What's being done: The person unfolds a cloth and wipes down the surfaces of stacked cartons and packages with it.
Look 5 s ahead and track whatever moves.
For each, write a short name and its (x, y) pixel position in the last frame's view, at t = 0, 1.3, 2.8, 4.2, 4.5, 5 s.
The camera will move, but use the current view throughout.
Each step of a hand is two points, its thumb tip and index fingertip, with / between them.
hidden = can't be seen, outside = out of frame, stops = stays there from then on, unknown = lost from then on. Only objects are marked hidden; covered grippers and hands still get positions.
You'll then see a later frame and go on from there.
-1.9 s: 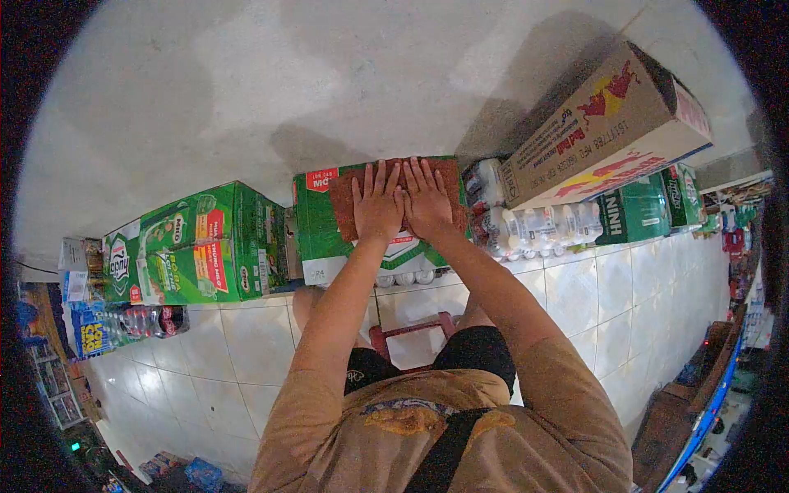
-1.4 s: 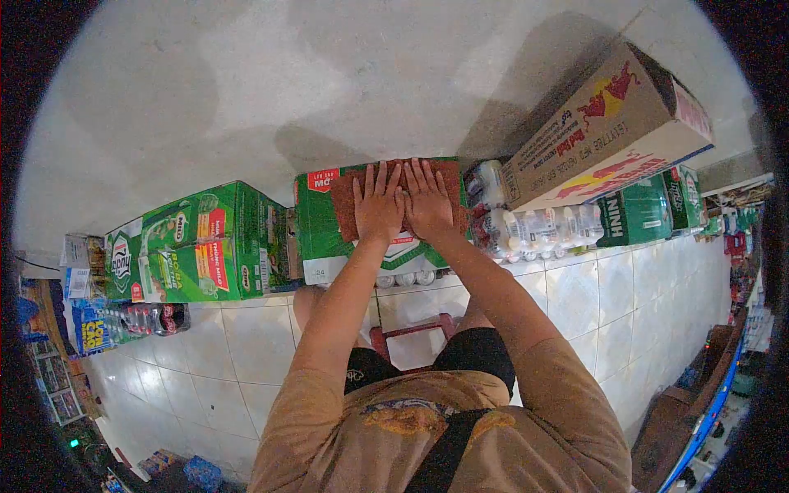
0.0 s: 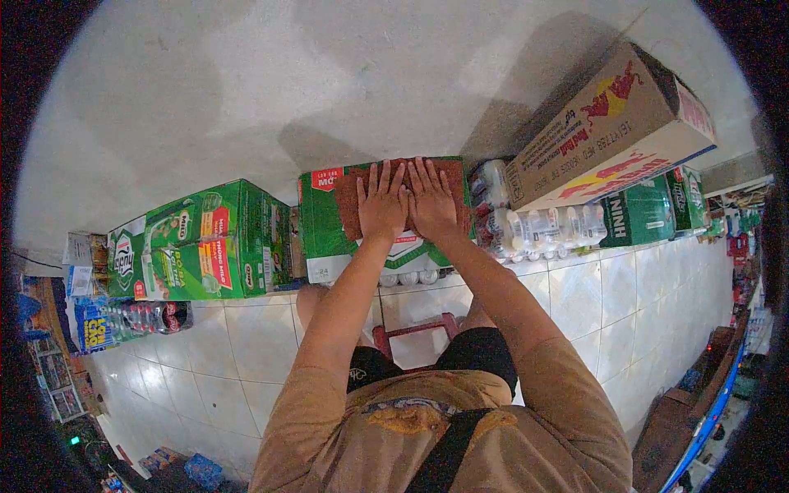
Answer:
reddish-brown cloth: (403, 198) (405, 207) (413, 199) (413, 202) (392, 242) (339, 227)
left hand: (403, 188)/(400, 164) (406, 196)/(402, 171) (416, 187)/(414, 163) (415, 192)/(412, 167) (389, 234)/(388, 208) (330, 221)/(322, 197)

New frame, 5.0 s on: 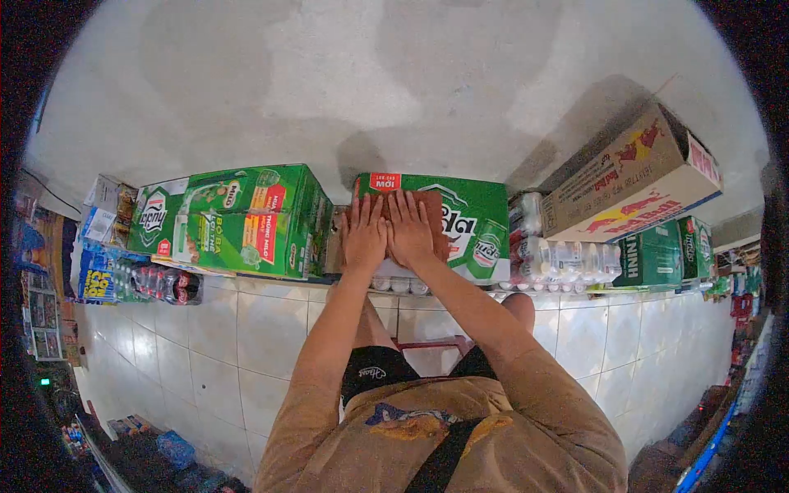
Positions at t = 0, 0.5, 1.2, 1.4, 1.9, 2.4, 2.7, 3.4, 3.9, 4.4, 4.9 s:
reddish-brown cloth: (390, 227) (414, 210) (439, 256) (410, 245) (406, 210) (442, 260) (444, 259) (463, 294) (544, 347) (609, 309) (689, 279)
left hand: (383, 220)/(379, 196) (413, 198)/(406, 174) (440, 255)/(440, 229) (408, 240)/(405, 214) (401, 201)/(397, 176) (438, 263)/(438, 235) (404, 255)/(404, 232) (450, 273)/(451, 258) (465, 305)/(457, 290) (576, 251)/(575, 241) (681, 231)/(685, 234)
right hand: (387, 222)/(393, 195) (419, 203)/(421, 180) (443, 255)/(452, 228) (410, 241)/(416, 214) (406, 204)/(412, 180) (452, 264)/(457, 236) (482, 252)/(487, 227) (504, 304)/(514, 291) (619, 339)/(626, 335) (667, 306)/(665, 299) (693, 336)/(697, 323)

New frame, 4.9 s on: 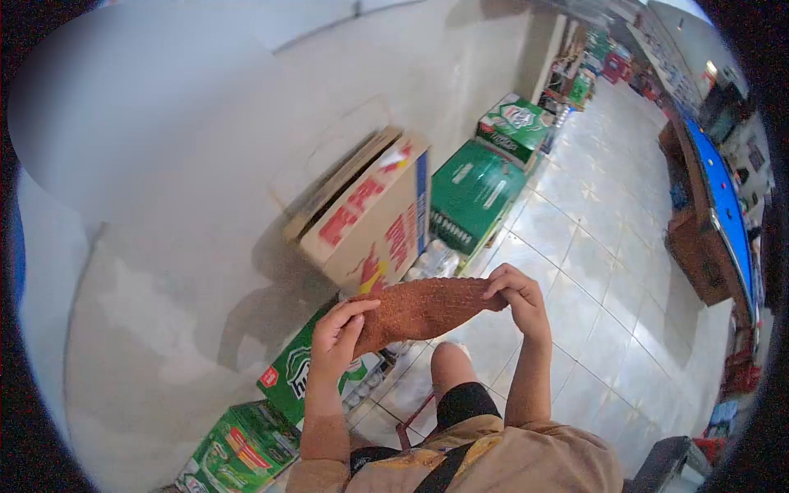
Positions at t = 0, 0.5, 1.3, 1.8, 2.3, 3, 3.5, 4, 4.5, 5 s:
reddish-brown cloth: (422, 308) (590, 153) (545, 147) (528, 172) (520, 152) (475, 181) (476, 186) (484, 179) (472, 163) (477, 198)
left hand: (361, 317)/(372, 305) (522, 132)/(519, 113) (455, 138)/(461, 118) (454, 147)/(463, 136) (469, 134)/(471, 126) (467, 212)/(461, 208) (476, 194)/(463, 177) (492, 190)/(482, 175) (482, 172)/(472, 157) (484, 215)/(474, 201)
right hand: (502, 299)/(487, 297) (642, 175)/(639, 154) (626, 163)/(611, 132) (613, 190)/(596, 171) (568, 140)/(560, 132) (523, 192)/(520, 191) (486, 191)/(479, 178) (491, 187)/(484, 172) (481, 165)/(475, 152) (483, 212)/(474, 192)

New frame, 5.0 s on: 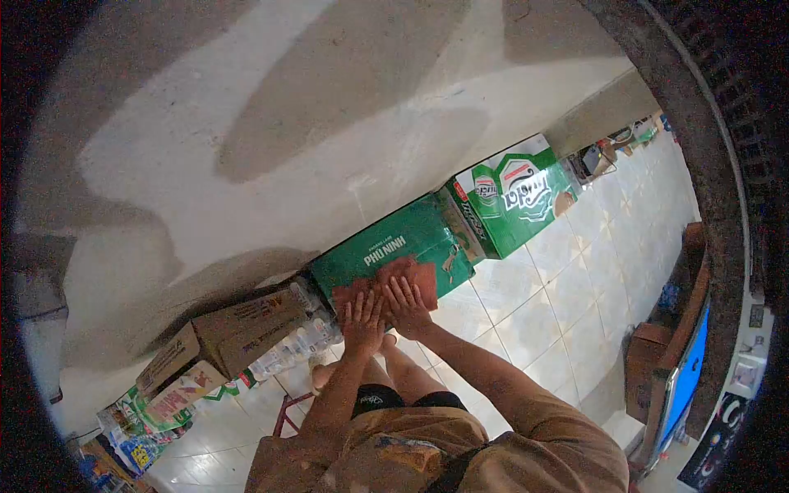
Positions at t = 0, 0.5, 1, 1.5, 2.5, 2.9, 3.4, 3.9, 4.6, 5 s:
reddish-brown cloth: (386, 292) (389, 273) (422, 343) (613, 351) (721, 234) (725, 202) (727, 166) (722, 141) (719, 129) (714, 121)
left hand: (383, 317)/(380, 295) (391, 293)/(389, 267) (428, 322)/(420, 311) (598, 346)/(606, 321) (718, 213)/(718, 212) (724, 190)/(725, 188) (723, 157)/(724, 155) (718, 132)/(719, 132) (715, 121)/(716, 119) (711, 114)/(709, 114)
right hand: (385, 312)/(385, 284) (391, 291)/(394, 259) (434, 335)/(434, 318) (623, 359)/(625, 347) (727, 249)/(727, 241) (728, 215)/(730, 209) (732, 175)/(733, 170) (727, 150)/(727, 146) (724, 139)/(723, 134) (720, 129)/(719, 126)

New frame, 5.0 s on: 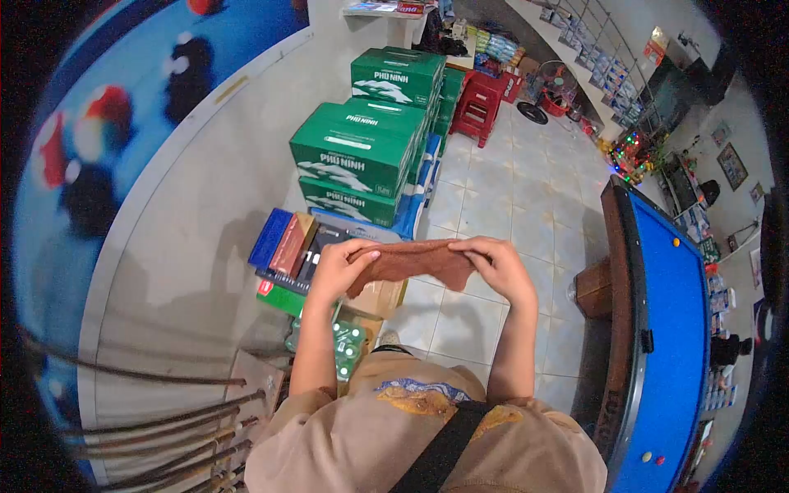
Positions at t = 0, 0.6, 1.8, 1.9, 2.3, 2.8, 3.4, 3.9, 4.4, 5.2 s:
reddish-brown cloth: (412, 263) (442, 159) (339, 127) (328, 124) (357, 128) (348, 129) (323, 127) (338, 136) (348, 125) (400, 124)
left hand: (375, 255)/(375, 247) (410, 156)/(408, 156) (336, 124)/(322, 120) (324, 123)/(311, 119) (364, 132)/(346, 128) (351, 132)/(334, 127) (315, 135)/(298, 136) (342, 148)/(322, 150) (347, 133)/(330, 128) (410, 131)/(397, 129)
right hand: (469, 254)/(454, 246) (465, 147)/(456, 146) (335, 129)/(322, 119) (325, 125)/(312, 116) (360, 131)/(342, 124) (351, 134)/(335, 126) (322, 137)/(306, 129) (342, 146)/(323, 144) (352, 130)/(335, 122) (406, 126)/(391, 117)

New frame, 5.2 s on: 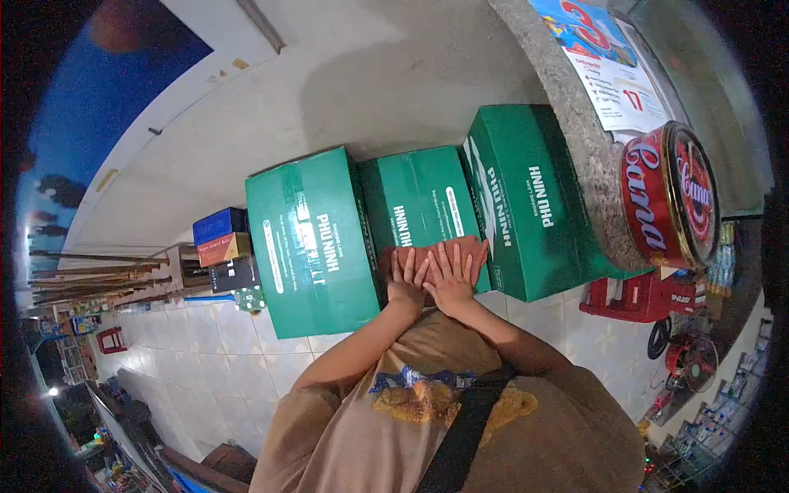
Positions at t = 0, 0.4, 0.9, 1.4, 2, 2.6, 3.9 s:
reddish-brown cloth: (432, 267) (426, 214) (417, 187) (424, 226) (428, 209) (421, 180) (435, 247)
left hand: (425, 290)/(428, 264) (417, 227)/(424, 207) (407, 205)/(421, 175) (416, 257)/(423, 231) (421, 236)/(425, 204) (428, 200)/(421, 168) (428, 268)/(434, 238)
right hand: (426, 282)/(431, 250) (420, 219)/(430, 193) (415, 195)/(424, 168) (423, 244)/(421, 212) (436, 233)/(425, 196) (423, 193)/(424, 158) (433, 276)/(436, 229)

